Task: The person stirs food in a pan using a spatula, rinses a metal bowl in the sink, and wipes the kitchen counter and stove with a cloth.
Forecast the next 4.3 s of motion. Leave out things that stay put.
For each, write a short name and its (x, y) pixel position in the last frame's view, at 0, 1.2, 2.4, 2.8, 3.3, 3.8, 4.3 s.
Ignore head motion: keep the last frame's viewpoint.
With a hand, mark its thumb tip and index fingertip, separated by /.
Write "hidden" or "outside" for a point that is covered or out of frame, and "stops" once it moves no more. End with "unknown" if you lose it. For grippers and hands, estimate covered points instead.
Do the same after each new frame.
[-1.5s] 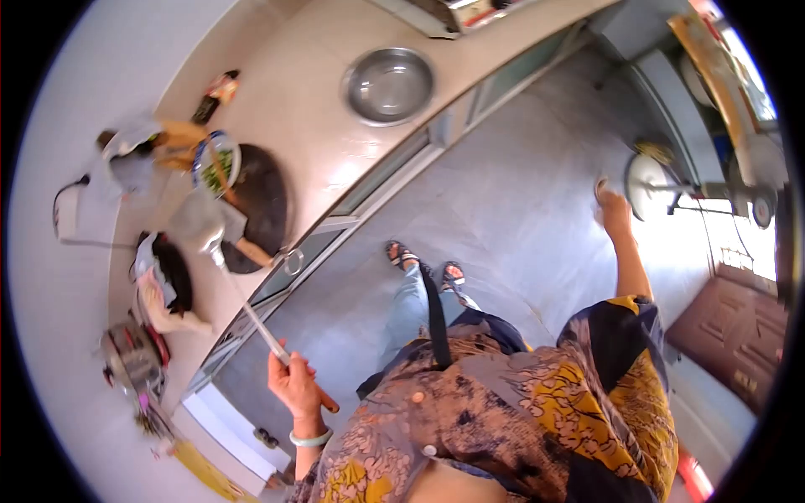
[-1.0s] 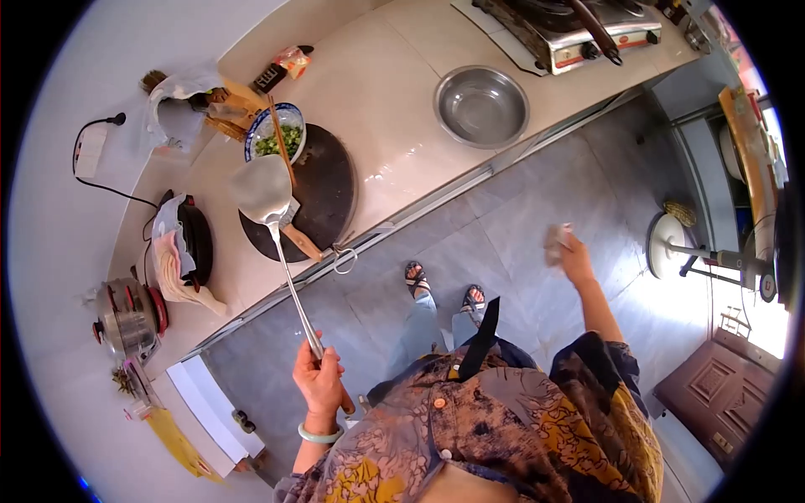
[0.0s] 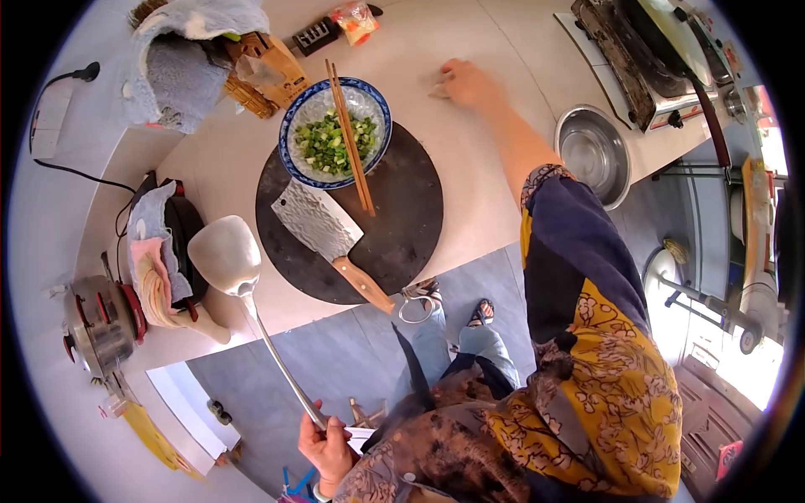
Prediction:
metal spatula with wooden handle: (262, 329) (345, 330) (298, 289) (352, 316) (367, 312) (304, 330) (393, 326)
small beige wiping cloth: (441, 86) (549, 250) (509, 162) (554, 222) (568, 247) (446, 150) (543, 242)
left hand: (332, 419)/(318, 402) (396, 423)/(382, 403) (375, 408)/(358, 388) (413, 422)/(396, 404) (417, 422)/(401, 402) (377, 427)/(361, 410) (434, 423)/(423, 405)
right hand: (441, 83)/(445, 74) (555, 254)/(552, 238) (508, 176)/(511, 157) (559, 232)/(554, 223) (576, 258)/(573, 240) (456, 156)/(449, 141) (546, 245)/(541, 244)

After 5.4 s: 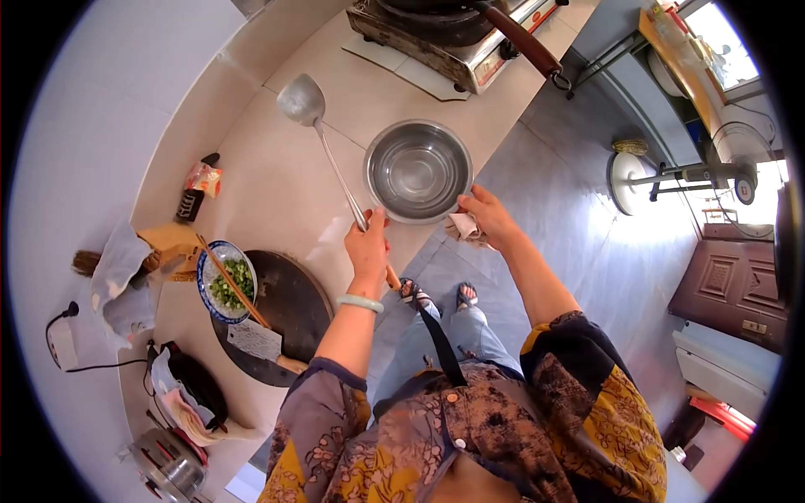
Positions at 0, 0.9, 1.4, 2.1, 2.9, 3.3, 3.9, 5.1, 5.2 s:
metal spatula with wooden handle: (337, 174) (317, 180) (270, 256) (258, 296) (254, 288) (248, 275) (252, 269) (215, 235) (236, 238)
small beige wiping cloth: (464, 228) (447, 236) (480, 230) (456, 123) (468, 201) (437, 125) (384, 192) (502, 211) (501, 191)
stainless steel bowl: (418, 171) (405, 183) (362, 235) (345, 256) (342, 246) (350, 240) (346, 229) (317, 192) (333, 190)
left hand: (380, 209)/(379, 214) (378, 216)/(371, 213) (336, 279)/(321, 268) (320, 305)/(302, 292) (317, 296)/(301, 284) (323, 287)/(307, 275) (322, 279)/(309, 269) (271, 255)/(260, 243) (287, 249)/(275, 239)
right hand: (460, 197)/(452, 192) (445, 210)/(436, 201) (482, 203)/(466, 207) (451, 129)/(452, 117) (470, 221)/(456, 220) (446, 120)/(438, 114) (378, 207)/(374, 206) (513, 202)/(505, 199) (513, 181)/(505, 176)

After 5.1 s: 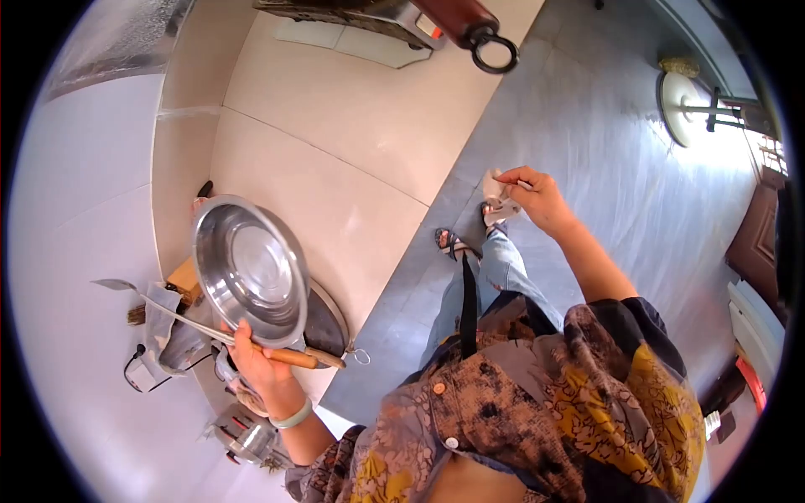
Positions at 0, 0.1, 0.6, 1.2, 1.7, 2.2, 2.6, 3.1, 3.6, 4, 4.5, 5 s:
metal spatula with wooden handle: (195, 324) (211, 318) (234, 260) (253, 233) (249, 225) (247, 239) (233, 282) (234, 300) (245, 343) outside hidden hidden
small beige wiping cloth: (498, 196) (492, 174) (473, 87) (402, 130) (390, 159) (361, 262) (352, 265) (349, 273) stops
stainless steel bowl: (250, 270) (263, 262) (305, 223) (318, 204) (311, 197) stops
lidded wok with wooden handle: (447, 10) (447, 10) (447, 10) (447, 10) (447, 10) (447, 10) (447, 10) (447, 10) (447, 10) (447, 10) (447, 10) outside
left hand: (240, 322)/(232, 310) (251, 312)/(243, 302) (296, 265)/(285, 256) (308, 241)/(299, 234) (301, 231)/(295, 225) (291, 252)/(292, 246) (286, 306)/(284, 294) (287, 327)/(289, 313) (360, 367)/(367, 331) (741, 175)/(712, 109) outside outside
right hand: (509, 187)/(501, 181) (505, 161)/(496, 153) (468, 64)/(464, 57) (408, 143)/(398, 126) (398, 178)/(387, 156) (373, 278)/(358, 269) (353, 299)/(350, 295) (374, 301)/(357, 297) (484, 359)/(455, 337) (704, 209)/(675, 152) (711, 31)/(695, 23) unknown

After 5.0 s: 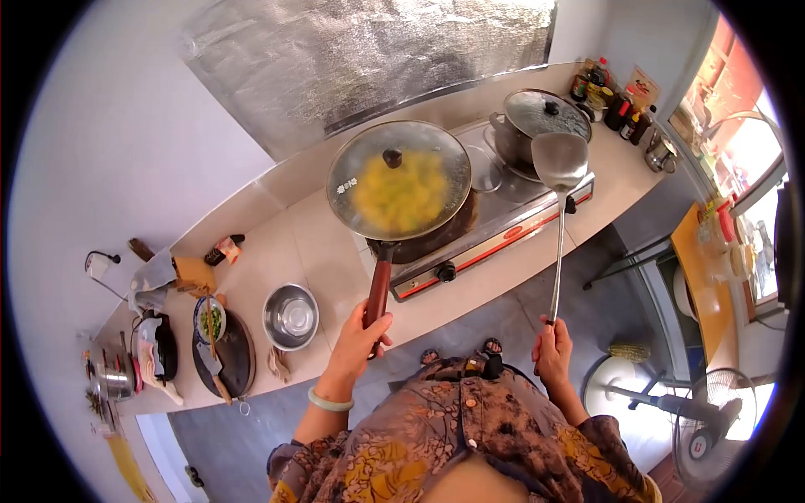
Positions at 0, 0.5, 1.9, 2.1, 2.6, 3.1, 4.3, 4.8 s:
metal spatula with wooden handle: (561, 239) (560, 215) (556, 213) (556, 214) (546, 210) (510, 180) (387, 284) (366, 290)
small beige wiping cloth: (278, 365) (278, 365) (278, 365) (278, 365) (278, 365) (278, 365) (272, 367) (257, 371)
left hand: (388, 318)/(382, 304) (433, 316)/(420, 301) (472, 302)/(452, 290) (469, 300)/(450, 290) (441, 310)/(434, 296) (367, 446)/(366, 445) (262, 371)/(266, 366) (272, 375)/(271, 370)
right hand: (548, 325)/(541, 321) (571, 291)/(563, 289) (582, 288)/(574, 286) (580, 289)/(572, 287) (565, 296)/(555, 292) (527, 288)/(516, 278) (448, 383)/(443, 368) (430, 377)/(427, 362)

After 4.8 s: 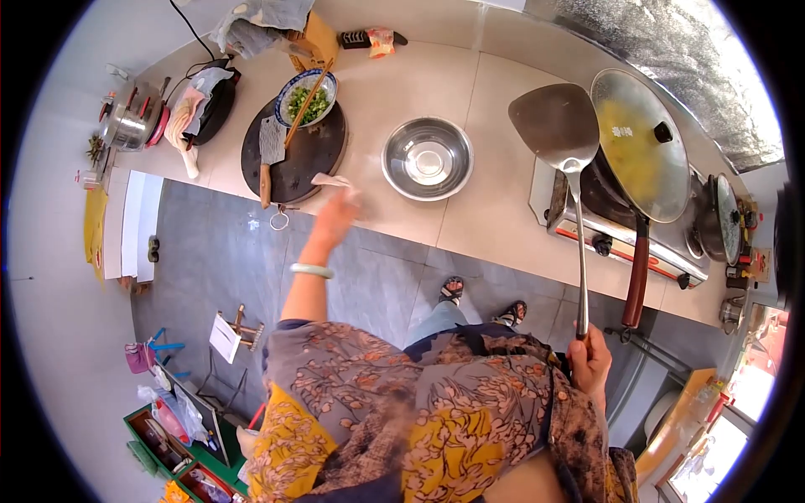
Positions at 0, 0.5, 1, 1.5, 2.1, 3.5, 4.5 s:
metal spatula with wooden handle: (577, 214) (588, 225) (606, 225) (604, 245) (602, 246) (599, 278) (608, 344)
small beige wiping cloth: (337, 191) (369, 197) (422, 216) (488, 228) (497, 164) (533, 228) (623, 276)
left hand: (356, 208)/(355, 199) (381, 189)/(359, 172) (446, 216)/(419, 198) (506, 248)/(495, 214) (514, 167)/(498, 138) (545, 254)/(540, 229) (628, 291)/(631, 268)
right hand: (575, 344)/(578, 326) (577, 355)/(578, 337) (591, 354)/(593, 337) (592, 368)/(594, 353) (583, 361)/(581, 351) (585, 392)/(591, 376) (602, 426)/(611, 412)

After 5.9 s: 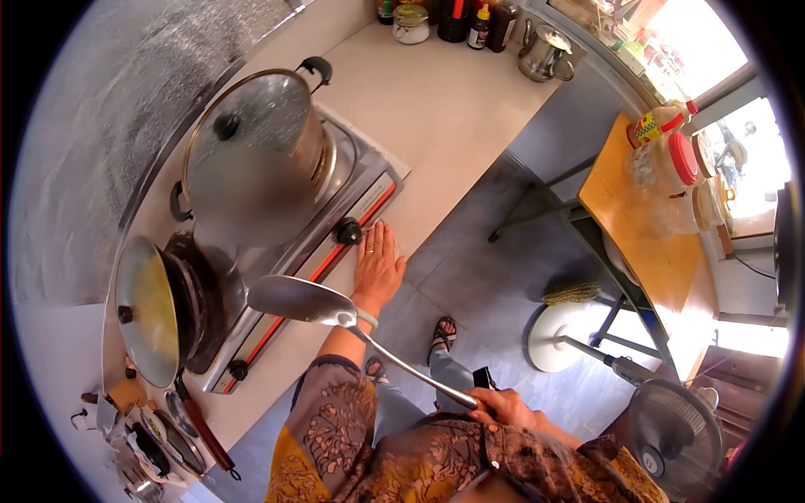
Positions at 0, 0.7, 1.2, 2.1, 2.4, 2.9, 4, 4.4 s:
metal spatula with wooden handle: (371, 342) (500, 263) (560, 236) (464, 384) (452, 384) (498, 318) (462, 273) (492, 248)
small beige wiping cloth: (379, 245) (437, 155) (388, 238) (251, 404) (275, 415) (223, 416) (237, 344) (246, 294)
left hand: (403, 255)/(387, 225) (463, 187)/(456, 158) (404, 269)/(397, 234) (266, 411)/(248, 396) (275, 421)/(276, 412) (233, 412)/(222, 408) (258, 347)/(234, 341) (272, 296)/(244, 287)
right hand: (469, 415)/(468, 393) (524, 370)/(521, 355) (537, 363)/(530, 350) (450, 448)/(439, 438) (444, 453)/(435, 442) (490, 408)/(480, 394) (483, 377)/(471, 371) (506, 356)/(495, 348)

